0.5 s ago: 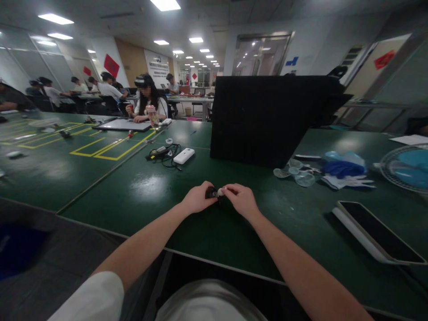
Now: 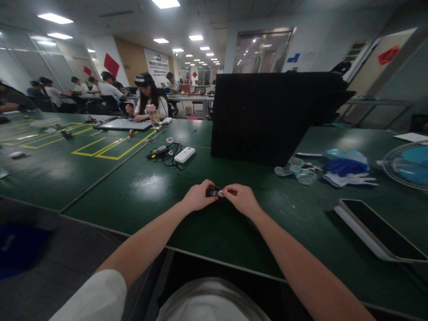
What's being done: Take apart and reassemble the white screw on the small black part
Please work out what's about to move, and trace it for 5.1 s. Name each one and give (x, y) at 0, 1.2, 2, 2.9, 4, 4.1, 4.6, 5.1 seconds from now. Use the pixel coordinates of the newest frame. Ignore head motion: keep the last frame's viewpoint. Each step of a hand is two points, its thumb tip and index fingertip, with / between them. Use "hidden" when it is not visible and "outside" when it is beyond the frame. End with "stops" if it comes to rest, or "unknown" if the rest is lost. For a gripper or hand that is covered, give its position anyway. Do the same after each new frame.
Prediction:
small black plastic housing: (212, 191) (174, 175) (176, 165) (234, 182) (213, 195) (214, 195) (212, 192) (211, 192)
white plastic screw: (221, 193) (181, 178) (189, 175) (238, 198) hidden hidden (246, 189) (225, 192)
small white round gear: (214, 192) hidden hidden (229, 200) (217, 196) (216, 196) (213, 192) (214, 192)
left hand: (216, 198)/(214, 187) (172, 180)/(175, 170) (179, 167)/(172, 165) (235, 188)/(232, 175) (217, 203)/(217, 191) (217, 202)/(216, 190) (213, 197)/(211, 186) (214, 198)/(212, 187)
right hand: (223, 192)/(223, 193) (269, 171)/(249, 175) (269, 172)/(250, 175) (266, 171)/(250, 179) (221, 195)/(218, 193) (227, 190)/(227, 187) (244, 192)/(248, 189) (228, 192)/(226, 192)

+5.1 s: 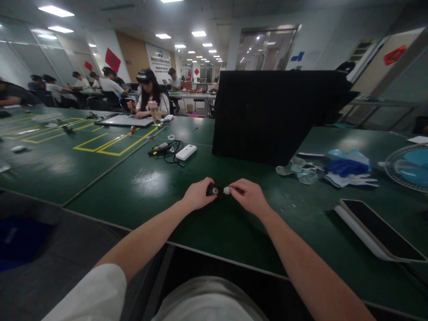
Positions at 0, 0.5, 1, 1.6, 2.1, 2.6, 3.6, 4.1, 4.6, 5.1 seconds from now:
small black plastic housing: (213, 190) (213, 190) (213, 191) (175, 172) (176, 166) (249, 193) (217, 187) stops
white plastic screw: (227, 190) (222, 193) (223, 193) (182, 176) (183, 174) hidden hidden hidden (244, 202) (233, 195)
small white round gear: (215, 190) (217, 191) (216, 192) (194, 188) (177, 185) (193, 187) (228, 189) (223, 190) (221, 191) (219, 189)
left hand: (216, 196)/(214, 185) (217, 197)/(215, 186) (217, 196)/(214, 186) (176, 176)/(182, 172) (180, 167)/(173, 161) (250, 199)/(245, 188) (218, 193)/(217, 181) (222, 197)/(221, 185) (221, 196)/(220, 185) (220, 193)/(218, 183)
right hand: (230, 190)/(228, 190) (224, 192)/(224, 192) (280, 173)/(258, 173) (276, 172)/(255, 174) (271, 170)/(252, 175) (277, 172)/(256, 174) (231, 192)/(229, 191) (227, 191)/(225, 189) (241, 185)/(240, 183) (237, 197)/(238, 198)

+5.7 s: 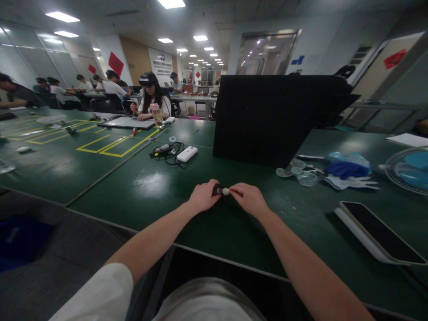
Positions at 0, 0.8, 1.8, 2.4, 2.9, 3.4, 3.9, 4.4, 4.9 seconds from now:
small black plastic housing: (217, 190) (218, 191) (218, 191) (183, 175) (194, 170) (256, 192) (223, 173) (220, 188) (219, 190)
white plastic screw: (226, 191) (226, 191) (228, 193) (190, 178) (219, 178) (248, 179) hidden hidden hidden
small white round gear: (219, 190) (220, 191) (221, 192) (208, 191) (199, 190) (199, 190) (199, 190) (234, 197) (229, 191)
left hand: (220, 195)/(218, 185) (220, 196)/(219, 186) (221, 197)/(220, 187) (183, 177)/(190, 175) (196, 171)/(190, 165) (258, 198)/(252, 188) (225, 178)/(221, 169) (217, 192)/(219, 182) (220, 195)/(220, 185)
right hand: (232, 192)/(228, 192) (229, 194)/(227, 194) (264, 173)/(247, 188) (261, 172)/(247, 188) (255, 174)/(245, 189) (282, 171)/(265, 181) (245, 190)/(242, 187) (233, 199)/(236, 199) (233, 191)/(232, 193)

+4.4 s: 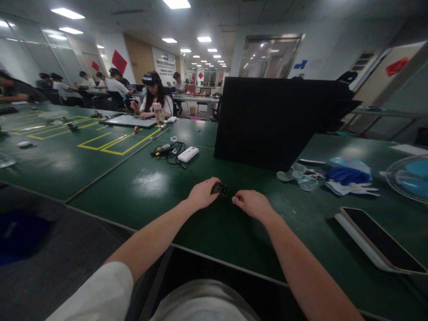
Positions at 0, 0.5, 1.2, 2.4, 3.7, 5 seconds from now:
white plastic screw: hidden hidden hidden hidden (244, 201) (229, 191)
small white round gear: (234, 199) (229, 193) (227, 195) (227, 198) (223, 195) (221, 193)
left hand: (217, 193)/(219, 183) (220, 196)/(220, 187) (224, 200)/(224, 189) (227, 201)/(225, 191) (224, 198)/(221, 188) (223, 197)/(219, 187)
right hand: (233, 200)/(236, 201) (234, 193)/(232, 195) (227, 195)/(233, 198) (229, 197)/(235, 202) (242, 183)/(243, 194) (231, 191)/(230, 189)

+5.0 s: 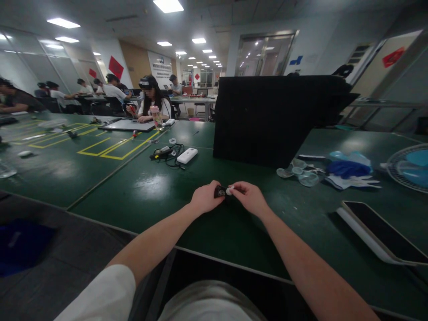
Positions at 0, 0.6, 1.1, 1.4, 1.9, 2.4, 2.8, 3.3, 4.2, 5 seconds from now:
small black plastic housing: (219, 192) (218, 190) (218, 191) (208, 187) (181, 177) (192, 172) (255, 196) (206, 177) (222, 166) (221, 193)
white plastic screw: (229, 191) (227, 192) (229, 193) (218, 188) (188, 180) (195, 179) (205, 183) (217, 189) (257, 212) hidden
small white round gear: (221, 193) (220, 192) (221, 191) (210, 188) (202, 188) (194, 188) (188, 188) (188, 188) (188, 188) hidden
left hand: (224, 197)/(220, 187) (224, 196)/(220, 186) (224, 196)/(220, 186) (213, 192)/(210, 182) (180, 185)/(186, 177) (194, 173)/(189, 168) (257, 200)/(249, 191) (212, 178)/(207, 175) (217, 167)/(220, 165) (223, 199)/(224, 188)
right hand: (231, 190)/(230, 189) (230, 193)/(230, 190) (272, 172)/(255, 178) (267, 173)/(252, 180) (265, 172)/(251, 180) (265, 172)/(251, 180) (281, 172)/(260, 178) (278, 173)/(257, 179) (249, 182)/(248, 186) (229, 193)/(226, 192)

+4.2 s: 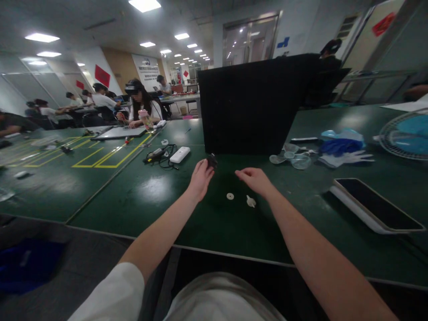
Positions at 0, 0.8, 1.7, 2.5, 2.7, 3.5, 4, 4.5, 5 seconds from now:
small black plastic housing: (211, 161) (214, 187) stops
white plastic screw: (251, 202) hidden hidden hidden hidden (240, 184) (227, 188) (221, 186) (221, 187)
small white round gear: (230, 196) hidden (219, 192) (218, 187) stops
left hand: (207, 162)/(210, 160) (217, 194)/(217, 182) stops
right hand: (240, 172)/(240, 177) (221, 187)/(219, 186) (220, 195)/(221, 197) (220, 190)/(221, 192) (219, 191)/(220, 193) (242, 187)/(242, 184) (229, 191)/(228, 188) (224, 186)/(222, 185) (224, 188)/(222, 187)

